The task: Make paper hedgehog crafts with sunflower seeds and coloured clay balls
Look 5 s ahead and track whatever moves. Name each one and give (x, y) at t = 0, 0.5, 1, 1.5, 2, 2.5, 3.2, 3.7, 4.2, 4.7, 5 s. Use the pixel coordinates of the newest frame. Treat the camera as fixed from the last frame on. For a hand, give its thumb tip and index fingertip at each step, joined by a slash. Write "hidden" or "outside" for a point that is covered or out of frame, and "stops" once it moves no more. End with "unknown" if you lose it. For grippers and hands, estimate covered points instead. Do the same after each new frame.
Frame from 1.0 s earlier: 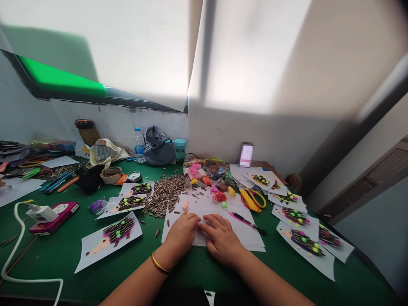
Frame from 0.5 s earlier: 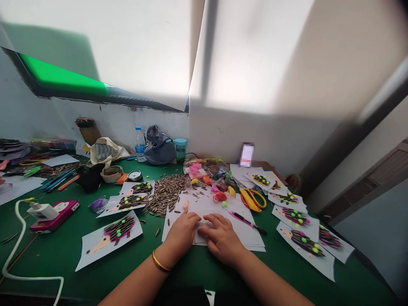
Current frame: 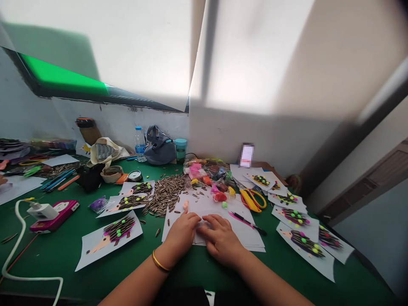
left hand: (194, 225)/(203, 224) (193, 225)/(203, 224) (193, 225)/(203, 226) (195, 225)/(203, 227) (195, 225)/(203, 227) (200, 226)/(207, 226) (198, 226)/(205, 227) (191, 234)/(202, 229) stops
right hand: (210, 242)/(199, 231) (212, 237)/(201, 232) (212, 237)/(201, 226) (212, 233)/(202, 226) (212, 233)/(203, 223) (214, 230)/(205, 222) (213, 233)/(205, 231) (211, 236)/(202, 231) (210, 238)/(199, 230) (215, 231)/(208, 216) (212, 233)/(203, 221)

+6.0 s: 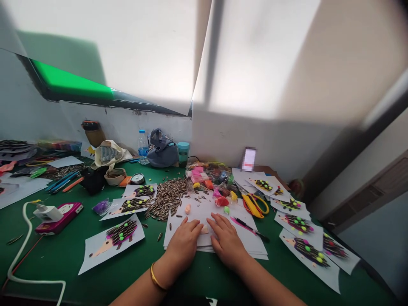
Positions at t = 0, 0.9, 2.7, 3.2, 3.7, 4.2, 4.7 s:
peach clay ball: (188, 209) hidden hidden hidden hidden hidden (198, 209)
left hand: (192, 235)/(205, 226) (192, 212)/(190, 208) (208, 208)/(219, 199) (208, 203)/(225, 204) (218, 219)/(222, 220) (204, 211)/(202, 205) (204, 210)/(203, 204)
right hand: (214, 237)/(207, 221) (217, 235)/(211, 217) (189, 245)/(183, 211) (196, 237)/(191, 205) (205, 230)/(205, 202) (214, 222)/(209, 210) (216, 220)/(211, 209)

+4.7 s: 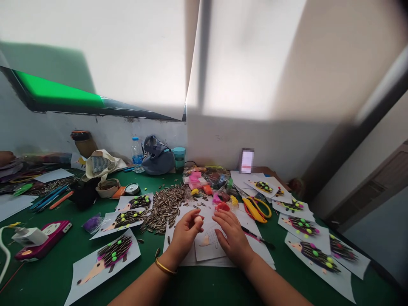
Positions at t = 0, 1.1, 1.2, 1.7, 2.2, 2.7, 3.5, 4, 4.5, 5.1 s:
peach clay ball: (198, 219) (185, 205) (185, 210) hidden hidden hidden hidden hidden hidden hidden
left hand: (204, 221)/(203, 213) (184, 207)/(183, 201) (187, 210)/(188, 204) (190, 220)/(191, 215) (199, 230)/(203, 225) (198, 231)/(205, 228) (198, 229)/(202, 229) (198, 231)/(204, 227) (197, 228)/(203, 229) (202, 227)/(205, 226)
right hand: (218, 230)/(212, 218) (218, 230)/(212, 218) (218, 230)/(212, 218) (218, 230)/(212, 219) (218, 229)/(213, 218) (220, 228)/(215, 220) (221, 226)/(217, 218) (222, 226)/(218, 218) (237, 193)/(236, 189) (238, 192)/(237, 189)

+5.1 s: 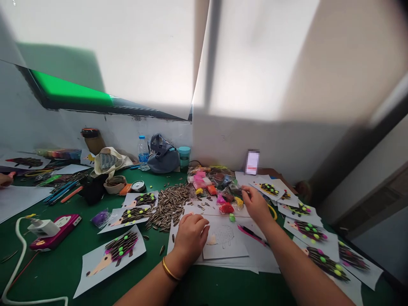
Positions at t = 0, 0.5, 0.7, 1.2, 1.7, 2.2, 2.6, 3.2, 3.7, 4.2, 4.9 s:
small bag of black clay: (237, 192) (213, 223) (215, 224) (218, 226) (217, 231) (217, 233) (216, 233) (216, 231) stops
left hand: (207, 226)/(210, 225) (214, 229)/(213, 216) (209, 226)/(210, 215) (211, 228)/(214, 221) (216, 229)/(215, 230) (215, 231)/(214, 232) (213, 230)/(212, 233) (212, 228)/(212, 230) (212, 228)/(210, 231) (212, 227)/(213, 227) (213, 229)/(214, 227)
right hand: (244, 192)/(242, 190) (216, 233)/(212, 216) (218, 231)/(215, 218) (219, 232)/(216, 221) (219, 232)/(215, 230) (219, 233)/(217, 237) (220, 234)/(217, 235) (220, 232)/(216, 229) stops

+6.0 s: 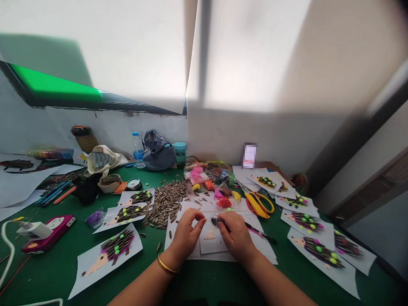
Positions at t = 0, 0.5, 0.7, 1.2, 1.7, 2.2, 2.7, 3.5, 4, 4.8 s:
small bag of black clay: (217, 222) (230, 211) stops
tiny piece of black clay: (205, 219) (203, 216) (203, 217) (202, 218) (202, 219) (200, 220) (201, 220) (202, 229) hidden hidden
left hand: (204, 218)/(203, 220) (203, 217)/(204, 218) (206, 225)/(209, 226) (201, 228)/(204, 231) (200, 223)/(204, 220) (199, 222)/(201, 221) (200, 222)/(203, 221) (199, 229)/(200, 229) (202, 232)/(206, 232) (202, 221)/(201, 227)
right hand: (220, 223)/(217, 218) (231, 213)/(229, 208) (231, 213)/(229, 208) (232, 212)/(228, 207) (231, 218)/(227, 207) (229, 227)/(222, 222) (226, 231)/(217, 220) (222, 231)/(216, 216) stops

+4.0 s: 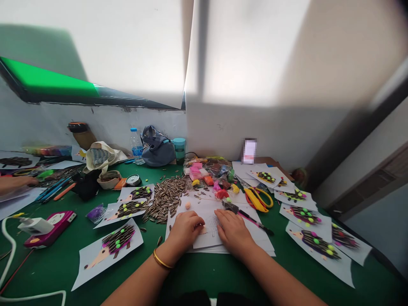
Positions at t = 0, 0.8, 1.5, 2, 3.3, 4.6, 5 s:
left hand: (201, 226)/(205, 226) (201, 215)/(200, 221) (203, 226)/(205, 227) (201, 222)/(204, 225) (210, 220)/(209, 228) stops
right hand: (220, 226)/(215, 212) (221, 225)/(214, 213) (220, 225)/(214, 214) (221, 225)/(214, 214) (210, 225)/(208, 223) (233, 209)/(229, 201) (215, 227)/(211, 219)

